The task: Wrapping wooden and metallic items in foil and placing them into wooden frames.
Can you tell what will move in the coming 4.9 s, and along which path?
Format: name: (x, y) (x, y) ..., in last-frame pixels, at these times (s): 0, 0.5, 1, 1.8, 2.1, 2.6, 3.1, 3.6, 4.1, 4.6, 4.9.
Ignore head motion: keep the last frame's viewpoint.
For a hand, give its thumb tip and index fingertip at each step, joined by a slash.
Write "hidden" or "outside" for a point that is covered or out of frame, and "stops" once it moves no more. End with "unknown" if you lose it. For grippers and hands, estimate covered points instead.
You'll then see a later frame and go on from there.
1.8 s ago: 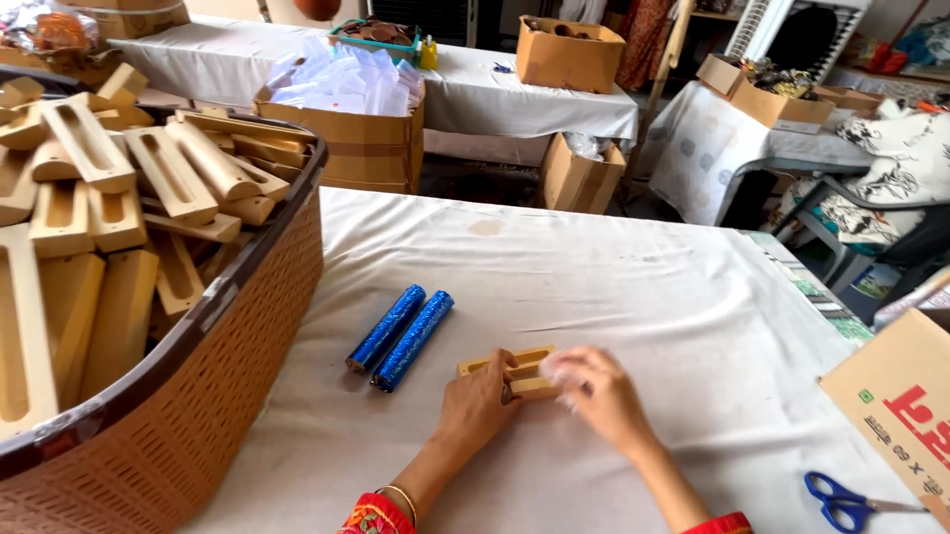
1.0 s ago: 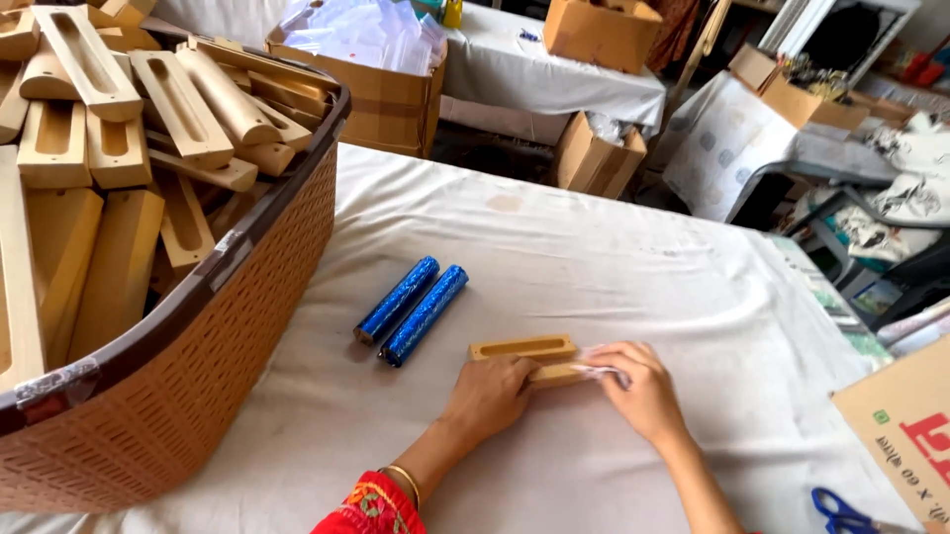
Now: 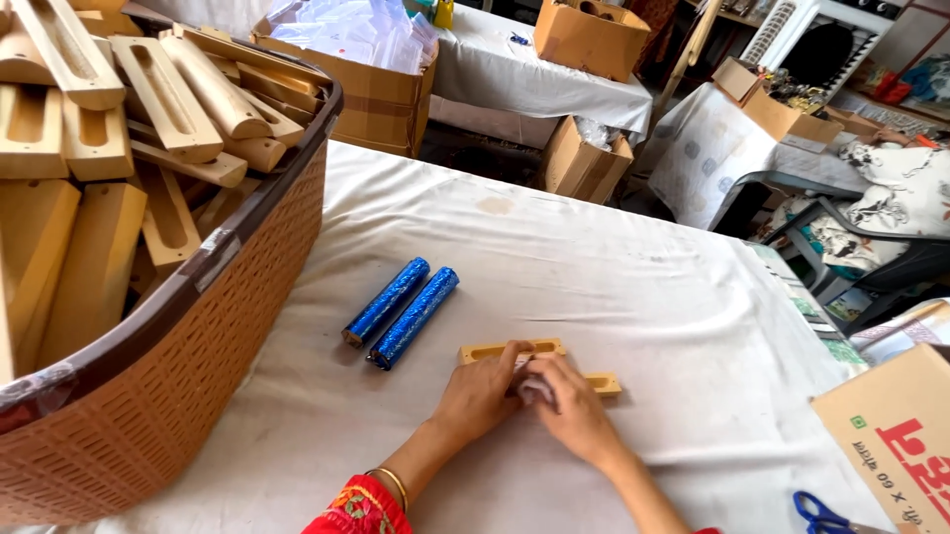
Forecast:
white wiping cloth: (531, 386) (531, 378) (534, 393) (587, 386) (675, 352) (531, 389) (578, 381) (536, 389) (586, 377) (561, 392) (529, 390)
slotted wooden holder: (570, 386) (565, 370) (566, 377) (571, 388) (666, 347) (661, 376) stops
slotted wooden holder: (511, 352) (511, 352) (511, 352) (514, 348) (522, 351) (563, 379) (554, 382) (565, 379) (557, 382) (552, 387) (565, 376)
left hand: (527, 397)/(527, 349) (523, 398)/(521, 341) (524, 398)/(524, 340) (528, 393)/(526, 359) (495, 372)/(497, 340) (527, 401)/(529, 343) (522, 402)/(518, 346) (522, 401)/(520, 351) (527, 403)/(521, 352) (529, 405)/(523, 352) (525, 397)/(519, 345)
right hand: (540, 395)/(531, 368) (546, 390)/(537, 376) (533, 396)/(528, 389) (574, 404)/(579, 371) (658, 358)/(676, 337) (540, 405)/(528, 372) (577, 394)/(569, 371) (556, 405)/(536, 382) (595, 386)/(584, 379) (569, 392)/(543, 380) (542, 403)/(518, 380)

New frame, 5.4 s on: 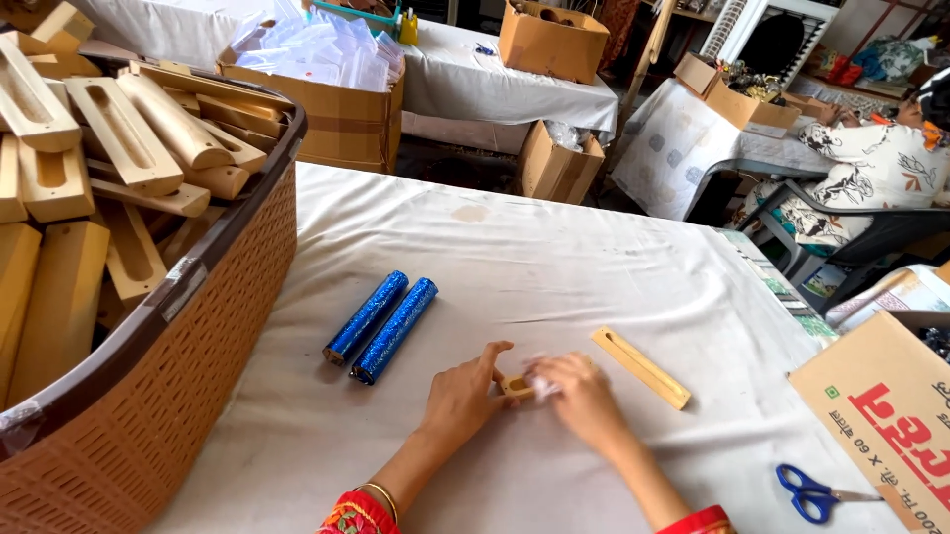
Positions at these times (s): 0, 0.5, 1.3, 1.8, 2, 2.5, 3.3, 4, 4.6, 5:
white wiping cloth: (543, 384) (569, 376) (524, 394) (515, 390) (524, 388) (524, 388) (531, 382) (572, 356) (525, 379) (551, 368)
right hand: (559, 391)/(535, 368) (572, 383)/(558, 371) (548, 401)/(518, 380) (540, 399)/(515, 376) (550, 395)/(523, 377) (549, 391)/(526, 372) (552, 389)/(527, 377) (589, 370)/(573, 354) (549, 384)/(523, 351) (563, 374)/(559, 355)

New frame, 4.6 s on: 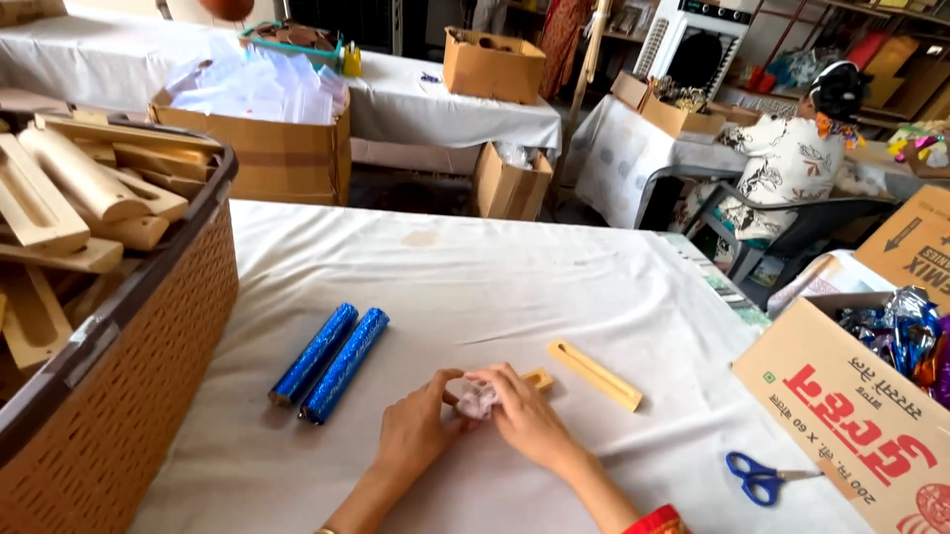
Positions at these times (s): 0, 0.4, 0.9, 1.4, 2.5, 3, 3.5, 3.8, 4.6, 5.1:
white wiping cloth: (477, 399) (503, 385) (494, 383) (503, 392) (496, 381) (505, 386) (491, 402) (489, 408) (533, 385) (533, 374)
slotted wooden holder: (508, 390) (497, 399) (490, 401) (492, 399) (495, 397) (496, 394) stops
right hand: (500, 402)/(472, 371) (516, 390)/(510, 371) (512, 394)/(486, 369) (523, 397)/(497, 381) (515, 391)/(494, 375) (519, 389)/(504, 374) (502, 399)/(493, 391) (497, 401)/(481, 394) (537, 392)/(525, 381) (545, 381)/(530, 366)

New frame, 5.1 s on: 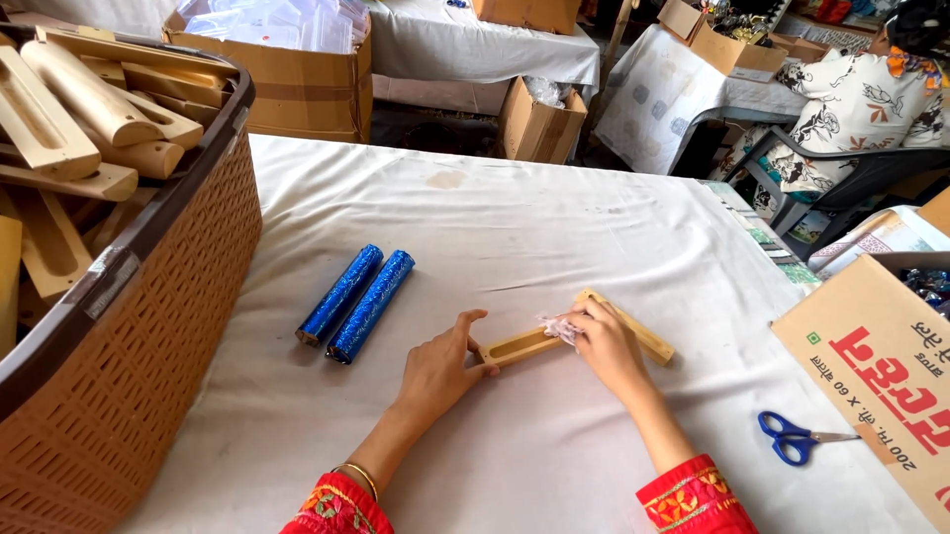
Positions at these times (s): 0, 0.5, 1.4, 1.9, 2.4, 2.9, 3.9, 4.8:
white wiping cloth: (563, 328) (551, 337) (487, 350) (494, 348) (519, 342) (534, 312) (544, 330) (548, 345)
left hand: (499, 372)/(478, 314) (498, 372)/(478, 314) (497, 370)/(479, 312) (496, 370)/(479, 314) (499, 372)/(482, 323) (498, 369)/(482, 348) (500, 364)/(479, 352) (497, 377)/(479, 356)
right hand: (575, 336)/(560, 320) (567, 341)/(550, 328) (515, 353)/(497, 337) (525, 354)/(505, 340) (547, 349)/(529, 341) (558, 328)/(541, 318) (567, 338)/(544, 325) (558, 355)/(548, 349)

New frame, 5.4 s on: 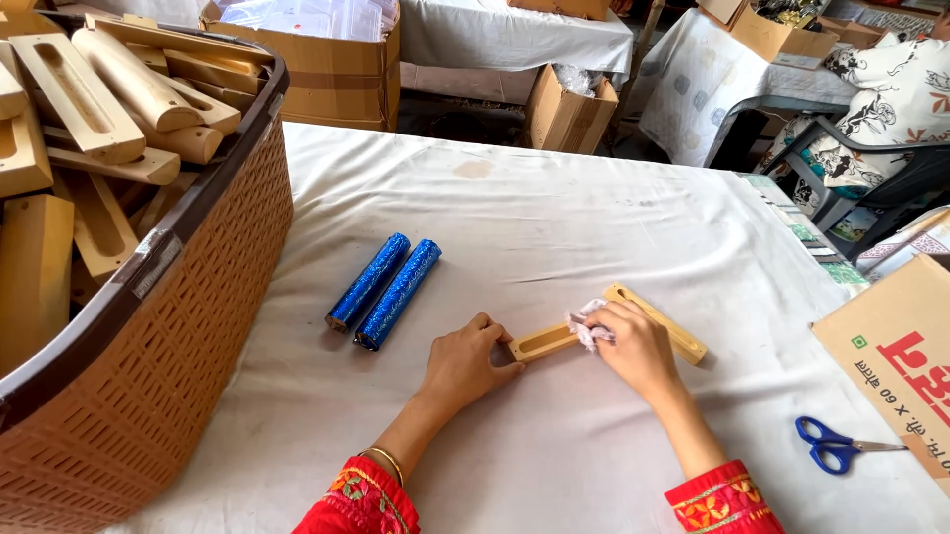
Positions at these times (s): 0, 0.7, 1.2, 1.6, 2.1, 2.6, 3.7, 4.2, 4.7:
white wiping cloth: (588, 325) (592, 314) (548, 335) (574, 324) (600, 306) (579, 310) (564, 319) (567, 322) (572, 321)
slotted wooden holder: (554, 340) (568, 338) (554, 343) (538, 328) (536, 320) (542, 324) (538, 332) stops
left hand: (520, 370)/(504, 351) (536, 366)/(512, 345) (543, 365)/(523, 341) (495, 330)/(491, 319) (504, 343)/(492, 327) (511, 352)/(498, 337) stops
right hand: (598, 338)/(588, 325) (608, 318)/(597, 311) (568, 338)/(551, 329) (591, 329)/(575, 319) (608, 328)/(611, 324) (595, 319)/(581, 301) (576, 329)/(566, 316) (579, 329)/(569, 318) (585, 325)/(570, 316)

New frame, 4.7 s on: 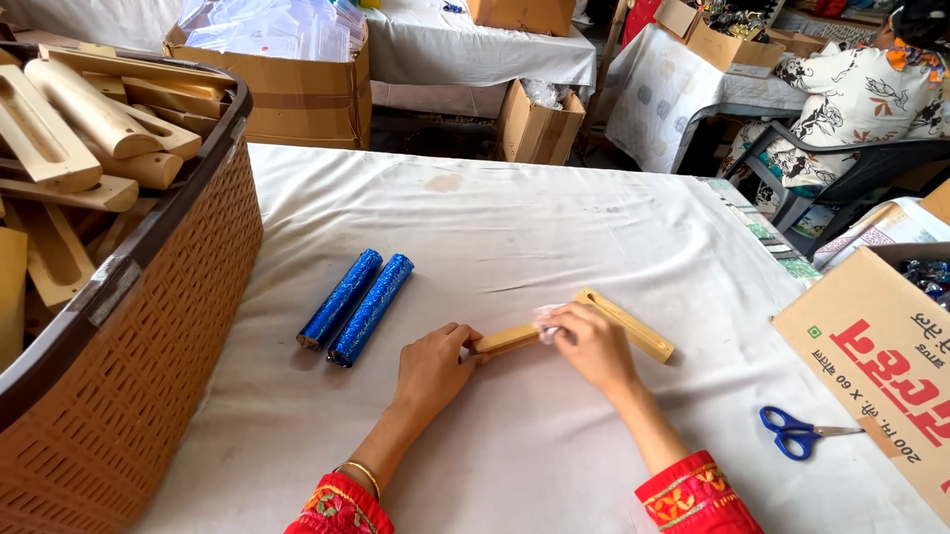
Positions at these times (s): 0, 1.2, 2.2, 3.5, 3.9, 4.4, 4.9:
white wiping cloth: (548, 323) (522, 332) (525, 334) (497, 346) (521, 339) (535, 323) (510, 337)
right hand: (560, 327)/(545, 319) (531, 344)/(517, 329) (536, 342)/(524, 332) (514, 360)/(500, 347) (535, 346)/(515, 324) (555, 331)/(528, 317) (529, 338)/(512, 321)

